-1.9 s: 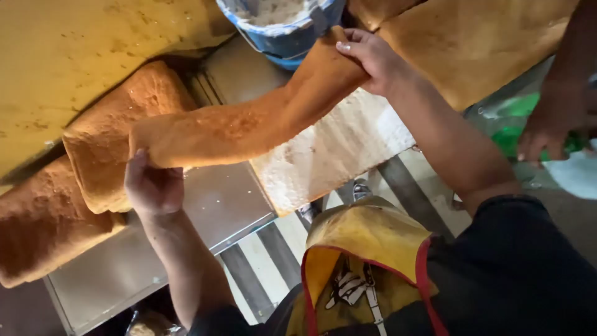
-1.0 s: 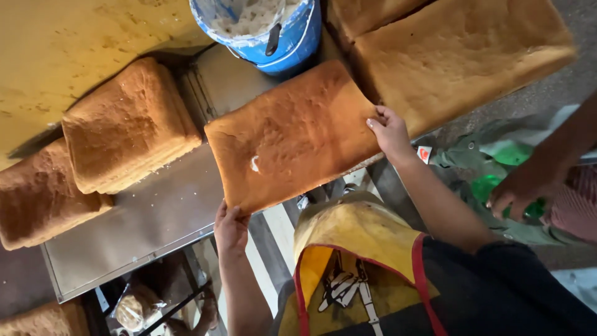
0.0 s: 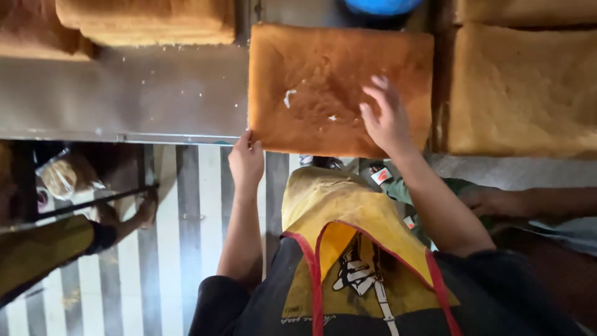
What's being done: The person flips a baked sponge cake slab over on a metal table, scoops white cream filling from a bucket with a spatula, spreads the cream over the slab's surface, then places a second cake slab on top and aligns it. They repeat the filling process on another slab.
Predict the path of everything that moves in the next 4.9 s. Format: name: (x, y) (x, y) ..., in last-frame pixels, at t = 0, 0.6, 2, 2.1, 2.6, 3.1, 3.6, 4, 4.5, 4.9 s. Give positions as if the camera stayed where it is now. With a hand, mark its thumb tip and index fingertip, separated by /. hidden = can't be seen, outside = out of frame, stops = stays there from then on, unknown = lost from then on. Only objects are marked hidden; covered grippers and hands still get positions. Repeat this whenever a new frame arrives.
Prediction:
brown-topped sponge cake slab: (340, 91) (264, 93) (422, 73) (439, 76) (457, 95) (482, 96) (445, 100) (378, 118) (334, 142) (330, 149)
left hand: (257, 143)/(250, 132) (262, 152)/(253, 138) (262, 153)/(260, 145) (262, 154)/(260, 145) (269, 143)/(262, 128) (270, 145)/(258, 137) (266, 145)/(263, 133) (281, 141)/(275, 125) (284, 151)/(273, 129) (283, 163)/(281, 144)
right hand: (364, 104)/(369, 89) (297, 57)/(300, 36) (427, 88)/(434, 83) (428, 84)/(438, 78) (410, 96)/(420, 87) (424, 137)/(425, 129) (429, 133)/(430, 123) (433, 114)/(427, 107) (446, 85)/(435, 90) (443, 99)/(432, 107)

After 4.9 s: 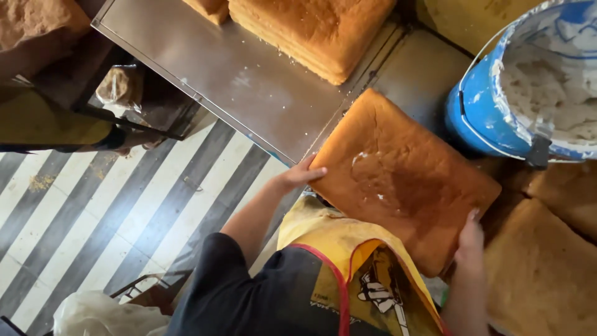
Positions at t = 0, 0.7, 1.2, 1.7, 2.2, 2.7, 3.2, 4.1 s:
brown-topped sponge cake slab: (403, 179) (552, 262) stops
sponge cake slab with pale cut face: (312, 23) (312, 23) (312, 23) (416, 45) (434, 51) (426, 194) (361, 155) (351, 148)
left hand: (325, 171)/(327, 157) (316, 172)/(316, 165) (289, 84)/(283, 72) (318, 41)/(303, 26) (341, 23)/(345, 1) (300, 114)/(318, 74) (288, 129)/(278, 121) (289, 116)/(290, 105)
right hand: (477, 208)/(459, 210) (384, 207)/(387, 188) (370, 244)/(359, 233) (446, 127)/(460, 125) (483, 109)/(487, 103) (529, 237)/(518, 211) (401, 191)/(412, 185) (391, 196)/(406, 190)

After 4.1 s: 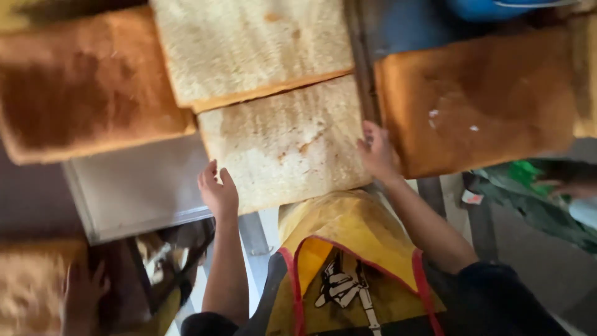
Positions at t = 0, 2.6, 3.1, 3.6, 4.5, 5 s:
brown-topped sponge cake slab: (478, 103) (478, 103) (478, 103) (478, 103) (457, 111) (449, 120)
sponge cake slab with pale cut face: (285, 145) (288, 163) stops
blue bucket of cream: (504, 7) (242, 182) (117, 214) (105, 178) (138, 306) (138, 306)
left hand: (221, 171)/(214, 163) (141, 185)/(194, 160) (58, 307)/(103, 252) (105, 295)/(126, 251) (332, 190)/(344, 184) (338, 182)/(341, 173)

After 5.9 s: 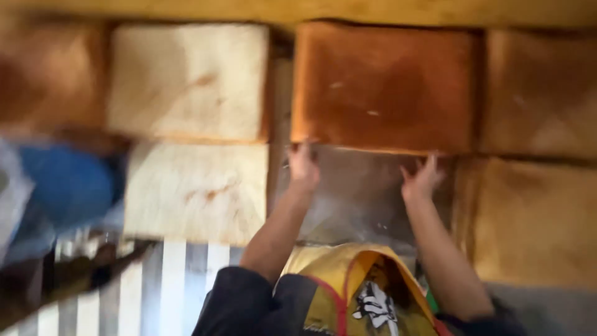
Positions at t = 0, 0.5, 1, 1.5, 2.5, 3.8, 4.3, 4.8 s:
black-handled metal spatula: outside outside outside hidden hidden (89, 147) (123, 165) (165, 188)
left hand: (308, 139)/(303, 136) (246, 241)/(246, 236) (57, 270)/(49, 261) (71, 221)/(69, 207) (44, 219)/(48, 214) (128, 119)/(129, 108) (134, 139)/(131, 126) (209, 170)/(211, 146)
right hand: (433, 155)/(440, 157) (358, 207)/(363, 198) (372, 195)/(380, 188) (338, 185)/(341, 173) (222, 146)/(216, 138) unknown

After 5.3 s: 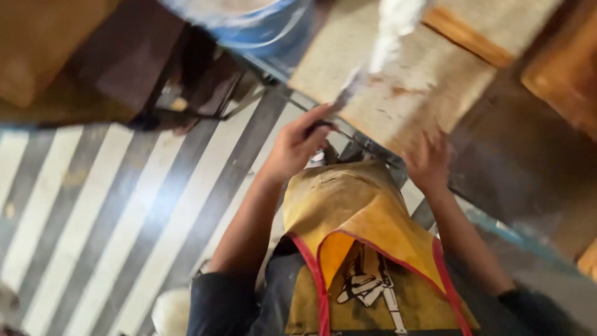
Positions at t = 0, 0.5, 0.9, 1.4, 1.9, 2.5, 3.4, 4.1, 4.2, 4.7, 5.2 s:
black-handled metal spatula: (354, 84) (364, 87) (362, 82) (330, 63) (368, 89) (407, 122) (423, 124) (384, 115) (394, 126) (390, 141) (362, 151)
left hand: (326, 130)/(332, 106) (324, 121)/(340, 107) (320, 120)/(337, 104) (297, 101)/(309, 86) (347, 131)/(349, 116) (378, 148)/(383, 134) (384, 149)/(389, 138) (350, 153)/(352, 141) (358, 156)/(362, 145) (349, 161)/(355, 150) (320, 161)/(328, 153)
right hand: (404, 152)/(421, 131) (395, 162)/(407, 139) (400, 169)/(414, 146) (414, 147)/(430, 127) (448, 127)/(460, 117) (419, 114)/(428, 103) (422, 123)/(434, 108) (418, 131)/(428, 118) (418, 133)/(429, 120) (406, 143)/(417, 131) (388, 168)/(394, 154)

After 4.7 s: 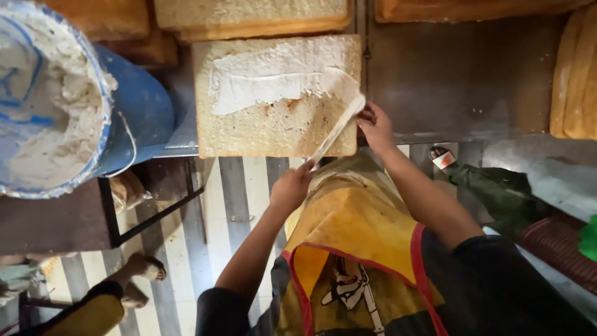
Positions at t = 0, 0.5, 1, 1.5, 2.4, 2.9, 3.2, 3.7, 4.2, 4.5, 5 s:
black-handled metal spatula: (334, 135) (317, 158) (327, 158) (332, 145) (205, 106) (230, 120) (206, 109) (53, 133) (71, 145) (51, 167) (59, 132)
left hand: (309, 175)/(311, 162) (285, 192)/(290, 179) (288, 185)/(294, 175) (296, 177)/(300, 165) (207, 147)/(206, 128) (232, 152)/(232, 134) (222, 166)/(211, 147) (81, 166)/(71, 165) (77, 153)/(86, 158) (64, 192)/(67, 174) (73, 148)/(78, 145)
right hand: (360, 119)/(364, 102) (358, 152)/(357, 134) (354, 153)/(357, 136) (354, 155)/(357, 137) (376, 146)/(378, 129) (374, 149)/(376, 131) (374, 145)/(374, 126) (377, 133)/(379, 116) (374, 139)/(374, 123) (377, 132)/(376, 117) (376, 130)/(372, 120)

